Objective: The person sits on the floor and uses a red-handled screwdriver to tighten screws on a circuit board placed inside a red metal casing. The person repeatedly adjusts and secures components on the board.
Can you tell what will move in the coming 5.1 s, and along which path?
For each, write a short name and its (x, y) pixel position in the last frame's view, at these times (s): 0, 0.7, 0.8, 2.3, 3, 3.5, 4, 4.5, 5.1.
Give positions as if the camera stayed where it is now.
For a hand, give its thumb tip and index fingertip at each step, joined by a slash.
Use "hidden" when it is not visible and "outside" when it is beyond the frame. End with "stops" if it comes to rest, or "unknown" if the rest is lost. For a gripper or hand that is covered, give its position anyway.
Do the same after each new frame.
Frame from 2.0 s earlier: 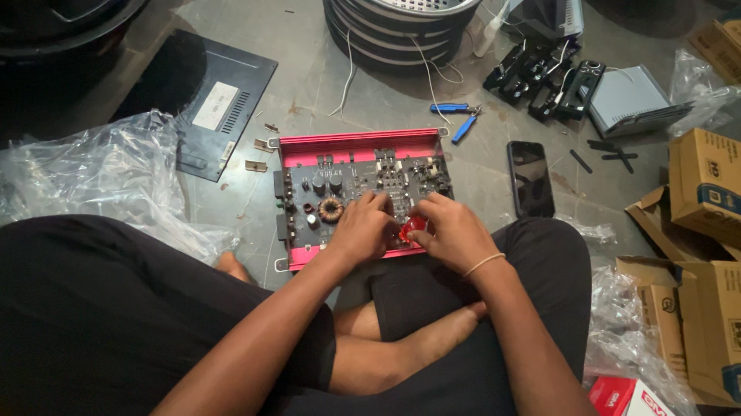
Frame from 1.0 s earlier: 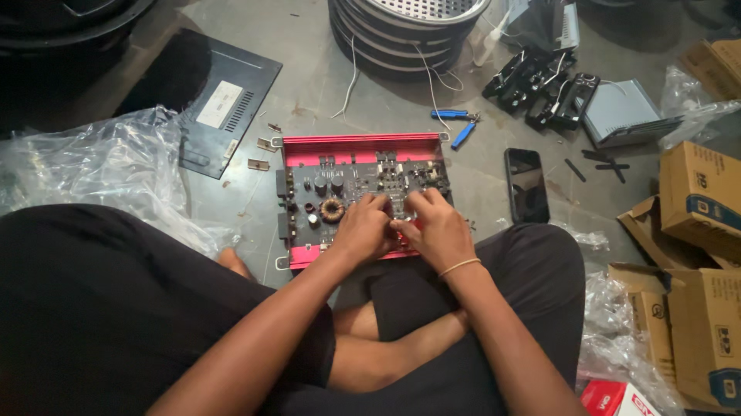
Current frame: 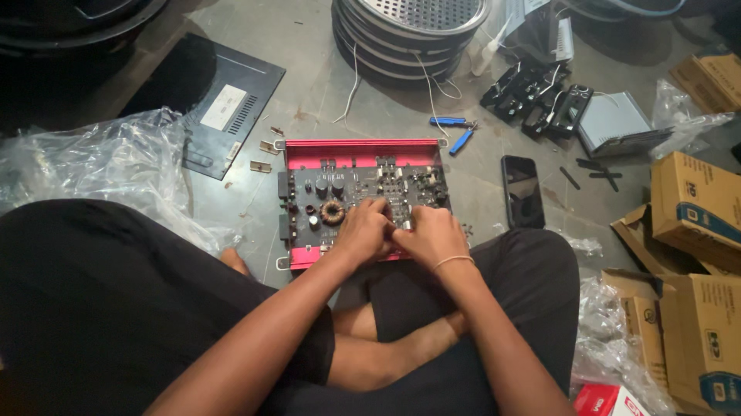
red-handled screwdriver: (408, 230) (404, 237) (407, 236) (412, 236) (409, 238) (415, 235) (410, 240) (419, 239) (419, 237)
left hand: (392, 247)/(393, 235) (389, 243)/(389, 239) (391, 244)/(389, 240) (68, 35)/(85, 23) (252, 77)/(263, 76) (402, 248)/(399, 241) (399, 246)/(402, 235) (406, 246)/(407, 238) (406, 248)/(409, 231)
right hand: (401, 230)/(415, 228) (400, 249)/(412, 234) (400, 248)/(415, 234) (407, 243)/(412, 226) (403, 250)/(407, 231) (413, 245)/(411, 227) (429, 244)/(403, 232) (411, 244)/(410, 230) (419, 246)/(407, 226)

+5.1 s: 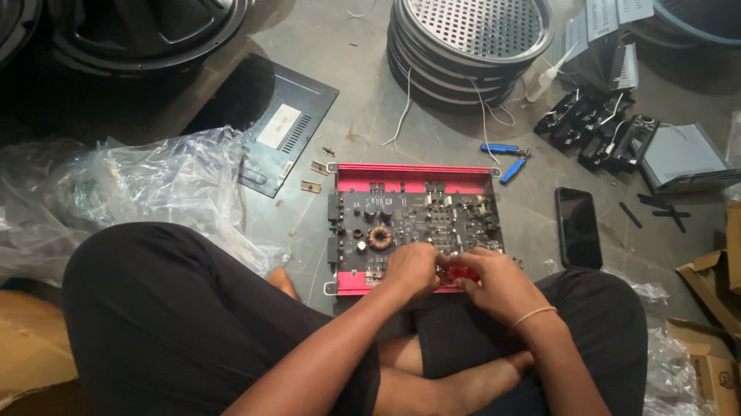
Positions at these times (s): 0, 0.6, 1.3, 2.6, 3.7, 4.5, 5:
left hand: (443, 280)/(447, 262) (433, 260)/(440, 252) (341, 138)/(343, 140) (437, 277)/(438, 269) (437, 276)/(435, 269) (437, 276)/(441, 267) (435, 271)/(428, 268)
right hand: (461, 283)/(449, 260) (460, 280)/(452, 252) (456, 273)/(458, 251) (450, 270)/(463, 258) (456, 281)/(452, 262) (455, 267)/(465, 258) (449, 271)/(459, 242)

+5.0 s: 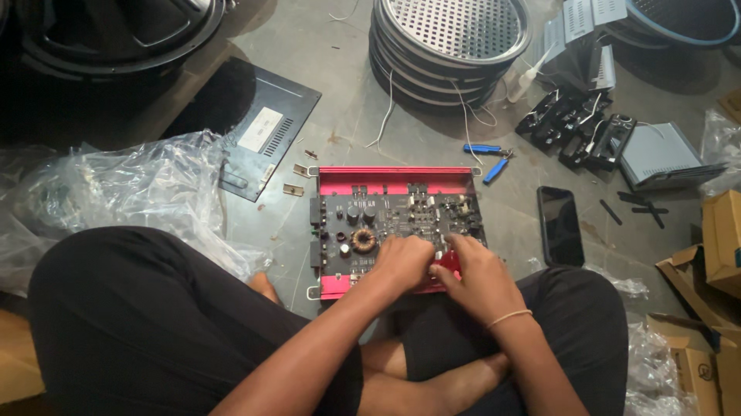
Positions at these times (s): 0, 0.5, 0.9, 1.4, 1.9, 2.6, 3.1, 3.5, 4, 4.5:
red-handled screwdriver: (447, 263) (446, 263) (448, 263) (476, 257) (482, 256) (488, 257) (465, 270) (460, 267) (456, 267) (446, 276)
right hand: (439, 270)/(449, 241) (446, 263)/(452, 254) (455, 272)/(443, 256) (472, 262)/(472, 250) (484, 258)/(485, 249) (486, 260)/(486, 249) (462, 271)/(460, 260) (459, 269)/(459, 256) (445, 274)/(452, 258) (443, 286)/(439, 275)

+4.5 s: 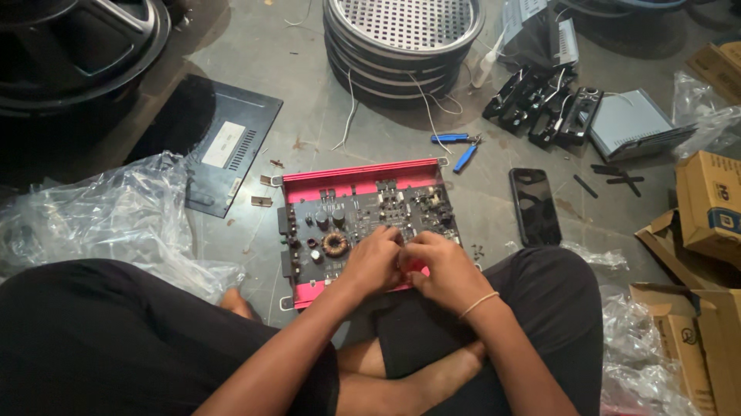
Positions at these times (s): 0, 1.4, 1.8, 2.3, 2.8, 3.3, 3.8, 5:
red-handled screwdriver: (415, 267) (407, 267) (412, 263) (417, 258) (437, 252) (445, 246) (447, 243) (449, 239)
left hand: (404, 275)/(396, 261) (401, 269)/(399, 256) (403, 267)/(400, 256) (402, 264)/(398, 258) (404, 268)/(400, 263) (406, 272)/(403, 271) (405, 271)/(404, 267) (400, 257)/(395, 253)
right hand: (412, 277)/(407, 267) (416, 272)/(408, 251) (413, 261)/(411, 251) (426, 266)/(412, 255) (434, 264)/(432, 247) (440, 255)/(440, 238) (442, 251)/(443, 235) (442, 248)/(447, 231)

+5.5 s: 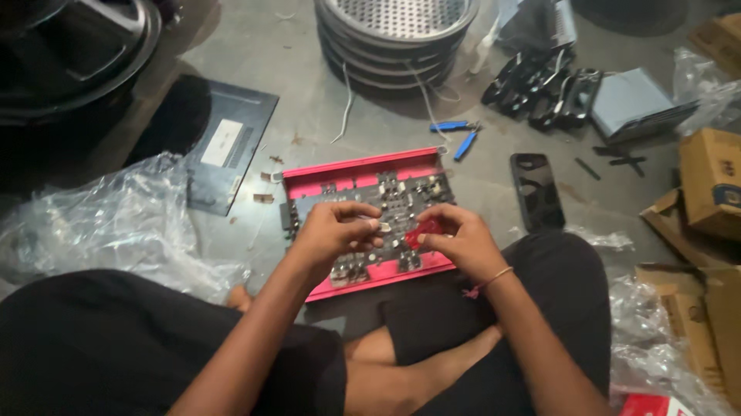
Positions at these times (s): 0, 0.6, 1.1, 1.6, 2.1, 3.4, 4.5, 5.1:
red-handled screwdriver: (425, 232) (397, 239) (393, 232) (378, 243) (396, 231) (382, 230) (378, 235) (366, 244)
small metal clip with screw: (377, 225) (354, 241) (314, 199) (306, 199) (365, 240) (374, 244) (372, 249) hidden
left hand: (371, 223)/(375, 219) (355, 242)/(358, 245) (307, 200)/(313, 197) (299, 195)/(304, 192) (360, 233)/(367, 231) (367, 248)/(368, 241) (368, 255)/(367, 242) (368, 254)/(361, 241)
right hand: (421, 239)/(419, 222) (393, 248)/(392, 229) (390, 240)/(388, 221) (375, 252)/(374, 233) (398, 231)/(398, 215) (376, 237)/(377, 215) (373, 244)/(373, 221) (362, 250)/(357, 228)

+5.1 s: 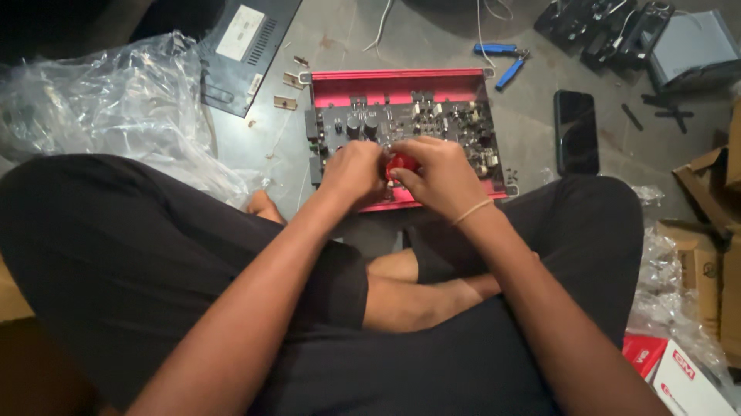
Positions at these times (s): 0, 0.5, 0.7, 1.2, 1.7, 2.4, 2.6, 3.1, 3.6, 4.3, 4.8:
red-handled screwdriver: (399, 166) (392, 174) (393, 174) (389, 179) (390, 174) (394, 178) (393, 177) (391, 175) (400, 179) (402, 179) (392, 180)
left hand: (390, 183)/(383, 168) (383, 192)/(375, 172) (384, 189)/(376, 170) (380, 187)/(373, 172) (384, 183)/(372, 175) (365, 173)/(366, 171) (375, 189)/(368, 181) (375, 184)/(374, 179) (394, 194)/(388, 172) (397, 200)/(391, 182) (382, 198)/(381, 176)
right hand: (394, 173)/(391, 148) (395, 175)/(383, 152) (393, 177)/(384, 155) (392, 178)/(383, 159) (390, 179)/(391, 162) (391, 180)/(390, 155) (391, 181)/(388, 157) (382, 187)/(402, 174) (379, 181)/(413, 182) (392, 192)/(407, 180) (403, 186)/(394, 164)

